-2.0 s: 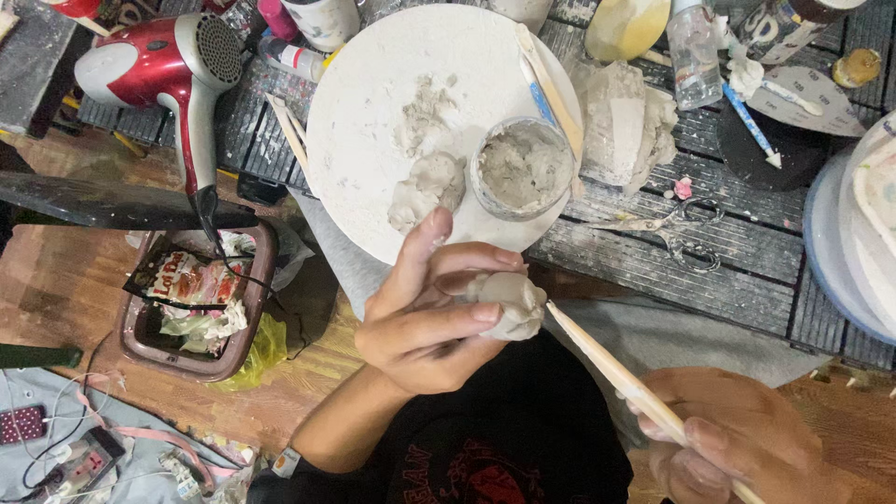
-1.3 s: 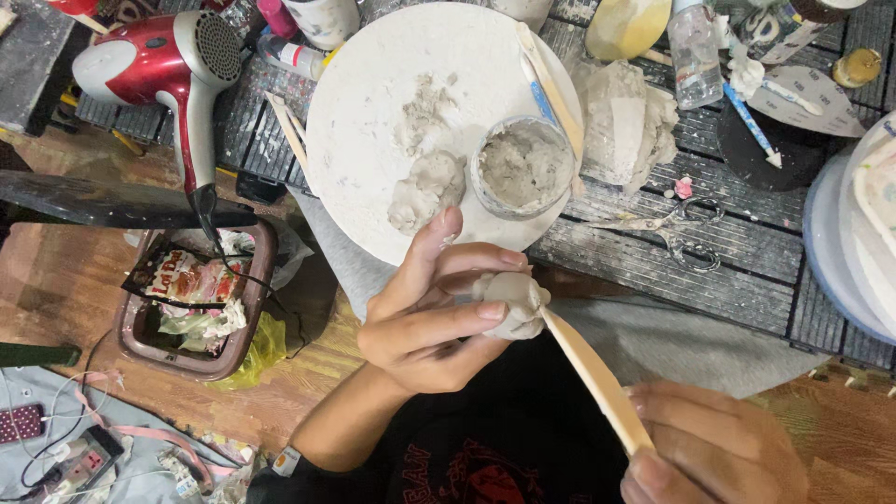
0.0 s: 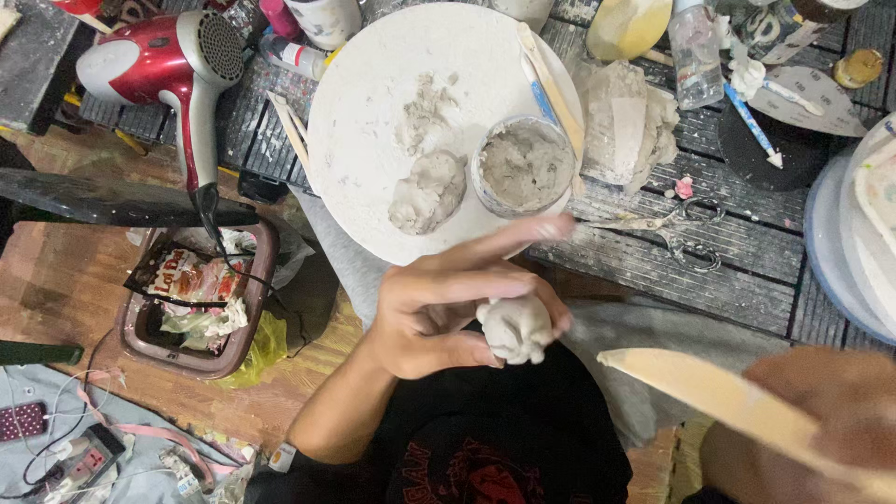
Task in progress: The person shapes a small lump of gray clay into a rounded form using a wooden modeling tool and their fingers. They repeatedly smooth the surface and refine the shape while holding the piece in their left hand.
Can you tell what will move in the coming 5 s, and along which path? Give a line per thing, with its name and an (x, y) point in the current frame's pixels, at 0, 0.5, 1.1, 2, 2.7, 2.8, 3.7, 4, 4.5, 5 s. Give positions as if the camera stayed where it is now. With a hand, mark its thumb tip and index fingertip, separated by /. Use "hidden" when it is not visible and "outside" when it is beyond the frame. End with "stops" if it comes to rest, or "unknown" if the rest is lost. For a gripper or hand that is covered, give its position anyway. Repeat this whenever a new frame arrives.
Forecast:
small rounded gray clay piece: (515, 328) (517, 351) (517, 352) (519, 352) (519, 356) (520, 355) (527, 344) (524, 347) (513, 336) (516, 329)
wooden modeling knife: (763, 417) (723, 379) (723, 433) (716, 439) (721, 417) (720, 416) (736, 377) (727, 394) (740, 358) (710, 339)
left hand: (494, 361)/(525, 280) (483, 375)/(539, 310) (487, 382)/(538, 305) (488, 385)/(534, 309) (481, 375)/(547, 315) (479, 376)/(548, 313) (488, 366)/(551, 303) (487, 371)/(550, 312) (469, 322)/(562, 312) (478, 306)/(573, 319)
right hand: (801, 454)/(780, 417) (776, 417)/(741, 380) (758, 466)/(746, 456) (735, 404)/(710, 420) (779, 467)/(750, 441) (779, 472)/(747, 441) (788, 393)/(763, 383) (790, 423)/(768, 391) (806, 381)/(770, 357) (743, 362)/(721, 346)

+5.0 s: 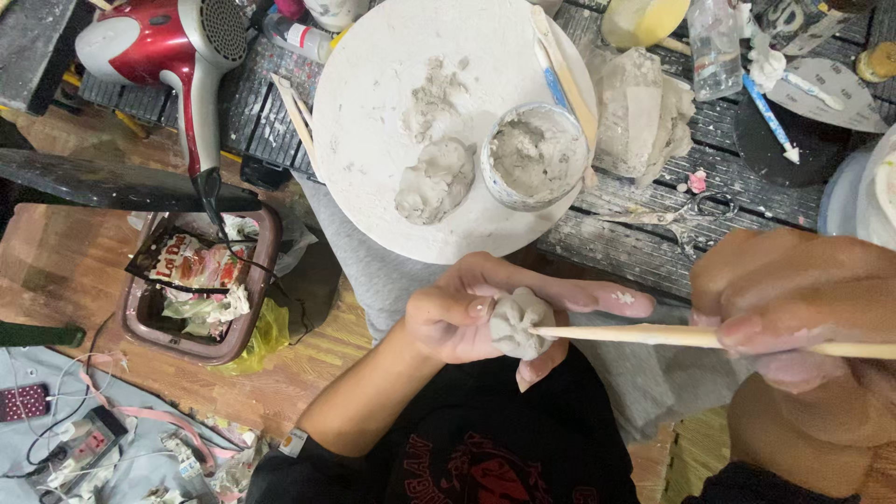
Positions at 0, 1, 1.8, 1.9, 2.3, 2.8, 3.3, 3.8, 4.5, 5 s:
small rounded gray clay piece: (522, 323) (521, 336) (521, 351) (523, 352) (525, 353) (526, 358) (525, 369) (524, 369) (526, 367) (528, 362)
wooden modeling knife: (721, 337) (728, 333) (727, 347) (733, 343) (716, 351) (734, 326) (721, 369) (720, 367) (725, 379) (734, 384)
left hand: (484, 299)/(581, 314) (478, 313)/(597, 316) (477, 325)/(596, 334) (480, 323)/(589, 334) (479, 324)/(607, 338) (488, 325)/(606, 345) (486, 340)/(584, 349) (483, 345)/(587, 364) (480, 334)/(595, 348) (482, 336)/(590, 344)
right hand: (755, 362)/(732, 345) (824, 355)/(770, 329) (777, 357)/(731, 344) (795, 360)/(744, 351) (835, 362)/(733, 346) (793, 323)/(748, 314) (753, 373)/(725, 359) (739, 380)/(717, 363) (776, 370)/(749, 342) (795, 408)/(763, 373)

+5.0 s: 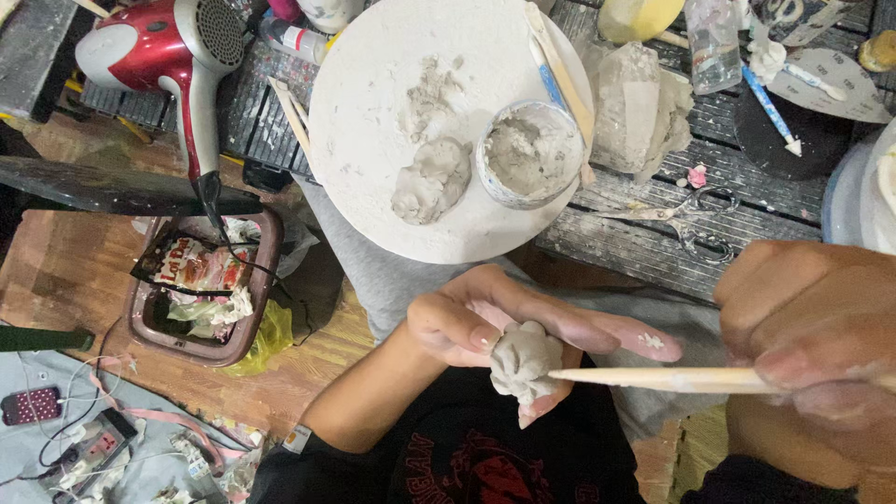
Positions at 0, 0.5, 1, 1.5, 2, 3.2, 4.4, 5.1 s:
small rounded gray clay piece: (526, 360) (519, 361) (508, 365) (518, 365) (518, 371) (531, 380) (533, 307) (517, 280)
wooden modeling knife: (735, 379) (722, 388) (718, 392) (702, 388) (718, 380) (715, 354) (777, 343) (723, 399)
left hand: (481, 334)/(589, 341) (485, 329)/(586, 349) (478, 323)/(591, 360) (466, 333)/(590, 359) (472, 347)/(588, 369) (477, 384)/(586, 368) (503, 330)/(537, 206) (494, 310)/(498, 210)
right hand: (798, 403)/(764, 368) (738, 412)/(731, 381) (784, 416)/(731, 390) (724, 470)/(665, 410) (753, 379)/(733, 362) (783, 353)/(733, 334) (877, 370)/(830, 334) (766, 440)/(759, 413)

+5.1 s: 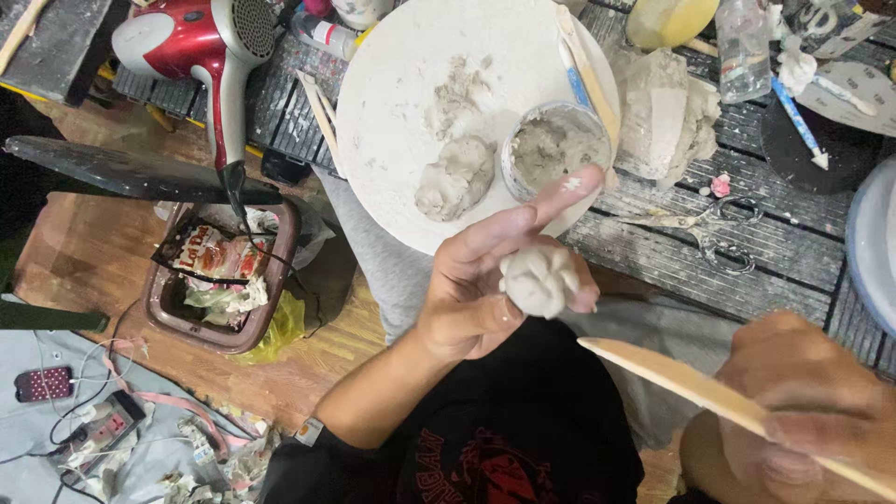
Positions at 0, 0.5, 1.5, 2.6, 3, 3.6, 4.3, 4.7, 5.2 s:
small rounded gray clay piece: (538, 280) (536, 274) (460, 275) (490, 300) (499, 306) (512, 297) (576, 231) (655, 288) (668, 343)
wooden modeling knife: (742, 410) (663, 423) (699, 171) (604, 105) (593, 104) stops
left hand: (512, 309)/(522, 209) (528, 320)/(503, 244) (474, 299)/(360, 215) (473, 328)/(416, 153) (467, 313)/(468, 126) (478, 306)/(495, 102) (398, 177)/(390, 163) (385, 166)/(383, 138) (356, 155)/(336, 123)
right hand: (782, 455)/(776, 427) (637, 430)/(687, 415) (696, 173)/(714, 155) (663, 137)/(666, 78) (519, 370)/(590, 253) (506, 323)/(582, 228) (556, 272)/(665, 80) (689, 337)/(618, 91) (718, 367)/(559, 174)

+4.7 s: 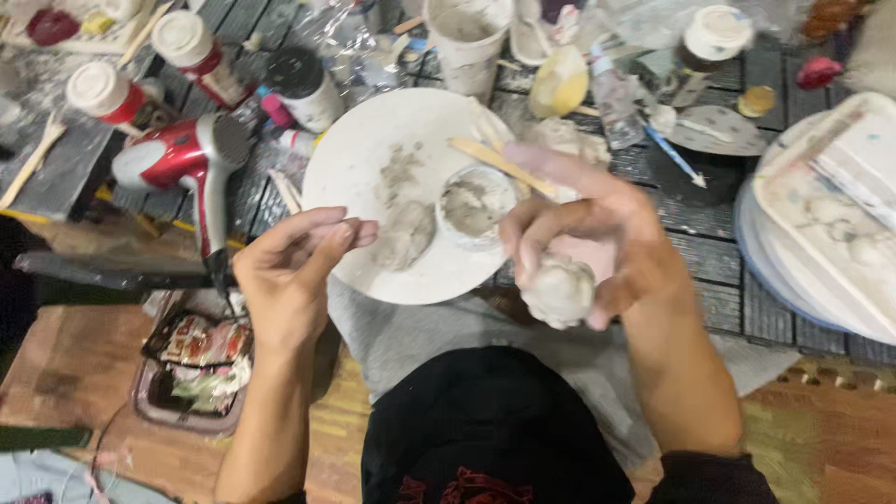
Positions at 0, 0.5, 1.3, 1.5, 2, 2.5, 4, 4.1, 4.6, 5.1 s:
small rounded gray clay piece: (559, 293) (587, 339) (585, 335) (544, 329) (528, 345) (427, 243) (445, 227) (447, 225) (466, 225) (493, 259)
wooden modeling knife: (504, 165) (504, 165) (504, 165) (504, 165) (504, 165) (504, 165) (628, 327) (641, 329) (675, 312) (634, 135)
left hand: (347, 236)/(343, 214) (322, 230)/(302, 207) (336, 186)/(323, 179) (347, 213)/(349, 219) (491, 380)/(529, 317) (420, 267)/(420, 218) (423, 254)/(421, 202) (436, 254)/(413, 214) (471, 268)/(438, 232) (475, 287)/(369, 172)
right hand: (588, 325)/(503, 153) (631, 353)/(478, 219) (627, 336)/(468, 223) (588, 346)/(472, 192) (568, 351)/(477, 194) (549, 180)/(538, 129) (659, 359)/(664, 313) (665, 362)/(659, 325) (733, 330)/(709, 308) (653, 195)/(652, 176)

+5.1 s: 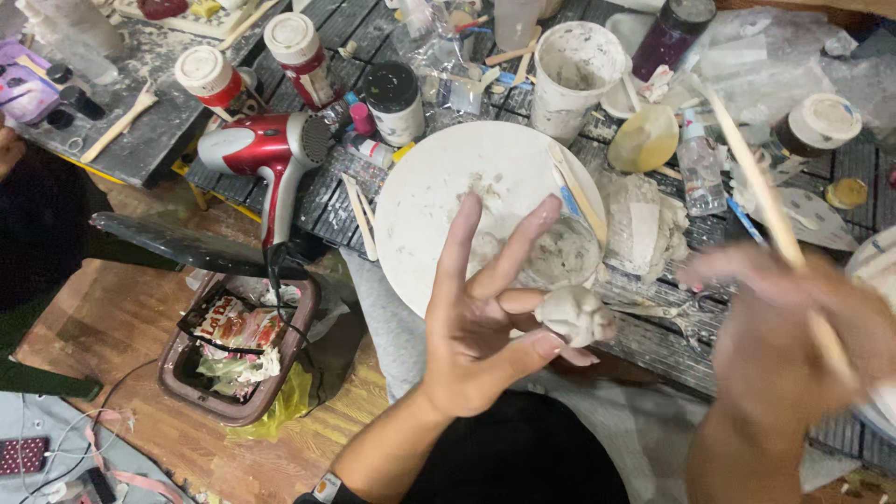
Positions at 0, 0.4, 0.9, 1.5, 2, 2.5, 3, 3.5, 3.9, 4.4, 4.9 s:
small rounded gray clay piece: (573, 315) (569, 294) (554, 280) (544, 261) (544, 260) (521, 288) (526, 296) (521, 292) (517, 302) (523, 307) (524, 306)
wooden modeling knife: (781, 231) (587, 155) (584, 168) (568, 167) (580, 166) (694, 387) (639, 403) (614, 400) (623, 433) (606, 419) (604, 418)
left hand: (547, 339)/(460, 202) (550, 316)/(481, 183) (542, 307)/(472, 185) (532, 287)/(508, 185) (531, 284)/(513, 185) (503, 315)/(522, 246) (509, 327)/(522, 258) (507, 324)/(519, 257) (494, 328)/(519, 260) (500, 332)/(526, 268) (500, 335)/(525, 269)
right hand: (757, 283)/(759, 264) (556, 231)/(584, 196) (562, 210)/(579, 202) (556, 226)/(570, 203) (564, 189)/(573, 182) (721, 444)/(695, 399) (635, 431)/(637, 400) (625, 457)/(617, 423) (612, 433)/(617, 419) (622, 457)/(630, 430) (607, 443)/(615, 424)

